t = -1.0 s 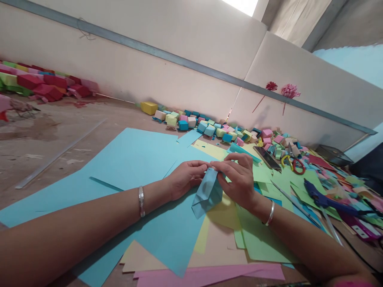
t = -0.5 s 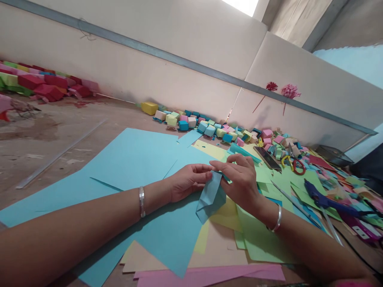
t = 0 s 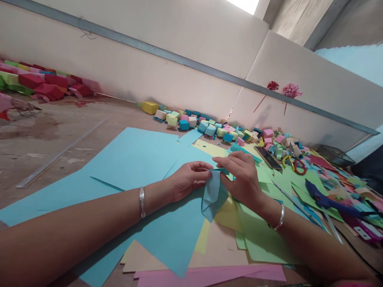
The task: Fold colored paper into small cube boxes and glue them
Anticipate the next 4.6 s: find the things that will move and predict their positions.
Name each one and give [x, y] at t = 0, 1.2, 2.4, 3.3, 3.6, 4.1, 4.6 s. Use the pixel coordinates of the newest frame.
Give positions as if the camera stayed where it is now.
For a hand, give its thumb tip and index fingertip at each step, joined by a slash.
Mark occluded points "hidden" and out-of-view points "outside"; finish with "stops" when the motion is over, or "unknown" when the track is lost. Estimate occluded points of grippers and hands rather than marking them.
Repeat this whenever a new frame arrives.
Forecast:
folded light blue paper piece: [214, 192] [216, 186] [216, 191] [206, 190] [207, 190] stops
left hand: [216, 175]/[213, 170] [215, 170]/[212, 170] [200, 182]/[210, 184] [197, 182]/[203, 180] [198, 181]/[210, 180] [195, 181]/[211, 179] [194, 182]/[209, 183]
right hand: [223, 167]/[213, 162] [218, 170]/[217, 150] [215, 173]/[212, 159] [213, 174]/[208, 163] [213, 173]/[209, 161] [229, 176]/[224, 174] [219, 178]/[214, 179]

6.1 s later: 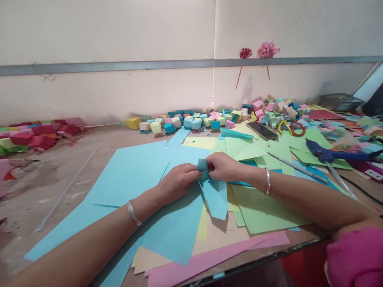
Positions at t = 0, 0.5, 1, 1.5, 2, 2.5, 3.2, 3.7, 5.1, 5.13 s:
folded light blue paper piece: [212, 187] [208, 188] [207, 193] [205, 191] [204, 190] [208, 186] [202, 174] [204, 176] [191, 167] [191, 167]
left hand: [191, 177]/[201, 181] [194, 168]/[198, 169] [193, 180]/[200, 176] [196, 178]/[199, 170] [198, 176]/[196, 175] [193, 169]/[198, 164] [192, 162]/[196, 161] [194, 166]/[198, 164] [186, 162]/[191, 158] [186, 162]/[191, 158]
right hand: [214, 173]/[212, 175] [212, 173]/[214, 172] [206, 175]/[209, 174] [207, 174]/[207, 176] [208, 174]/[207, 175] [201, 171]/[199, 172] [200, 161]/[197, 159] [202, 164]/[197, 163] [202, 159]/[201, 160] [202, 160]/[201, 161]

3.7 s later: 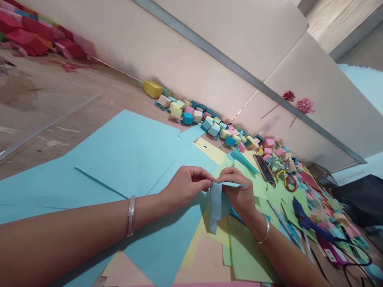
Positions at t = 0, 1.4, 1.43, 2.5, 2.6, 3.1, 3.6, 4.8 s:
folded light blue paper piece: [219, 199] [218, 189] [218, 189] [218, 217] [218, 217] [215, 222] [219, 229] [203, 231]
left hand: [214, 184]/[217, 183] [217, 183]/[226, 183] [217, 183]/[226, 183] [213, 188]/[218, 191] [212, 189]/[219, 190] [205, 189]/[215, 190] [217, 186]/[220, 190] [194, 189]/[194, 203]
right hand: [219, 184]/[216, 182] [229, 184]/[227, 185] [228, 185]/[226, 185] [227, 192]/[223, 191] [227, 192]/[222, 191] [230, 196]/[220, 192] [230, 194]/[221, 194] [220, 198]/[216, 208]

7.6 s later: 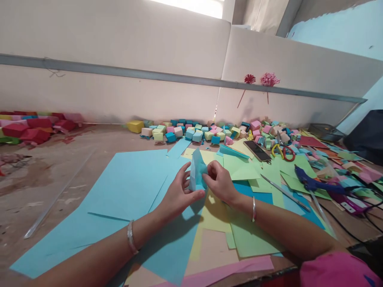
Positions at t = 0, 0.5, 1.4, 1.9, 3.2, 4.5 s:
folded light blue paper piece: [198, 172] [194, 174] [192, 173] [185, 178] [189, 179] [192, 188]
left hand: [205, 188]/[195, 163] [203, 190]/[199, 177] [192, 190]/[196, 177] [191, 180]/[191, 183] [196, 184]/[197, 185] [194, 187]/[197, 181]
right hand: [206, 175]/[211, 175] [202, 179]/[198, 178] [204, 179]/[199, 173] [198, 191]/[194, 190] [200, 186]/[195, 181] [201, 184]/[200, 182]

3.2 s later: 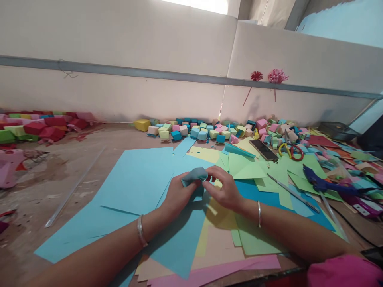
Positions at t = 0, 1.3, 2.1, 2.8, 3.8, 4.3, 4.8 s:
folded light blue paper piece: [195, 176] [198, 185] [203, 189] [208, 175] [210, 178] [204, 178] [207, 173]
left hand: [202, 181]/[202, 182] [200, 184]/[203, 178] [200, 186]/[208, 182] [204, 179]/[199, 178] [205, 190]/[206, 182] [206, 186]/[199, 175] [205, 183]/[199, 176]
right hand: [206, 183]/[201, 178] [206, 181]/[205, 179] [208, 191]/[208, 191] [212, 176]/[211, 180] [211, 178]/[212, 183] [210, 178]/[209, 182] [210, 174]/[208, 176]

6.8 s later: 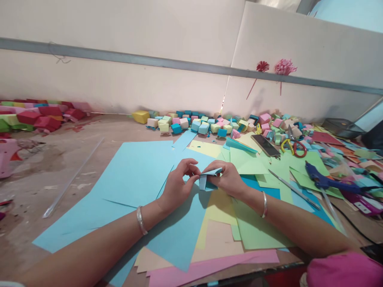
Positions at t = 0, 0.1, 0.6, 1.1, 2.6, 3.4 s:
left hand: [197, 176]/[197, 165] [198, 175]/[196, 165] [200, 176]/[202, 176] [205, 176]/[205, 178] [205, 179]/[204, 189] [205, 185]/[207, 184]
right hand: [206, 178]/[202, 176] [207, 175]/[203, 175] [206, 177]/[201, 172] [208, 177]/[204, 176] [207, 182]/[209, 181] [207, 181]/[206, 179]

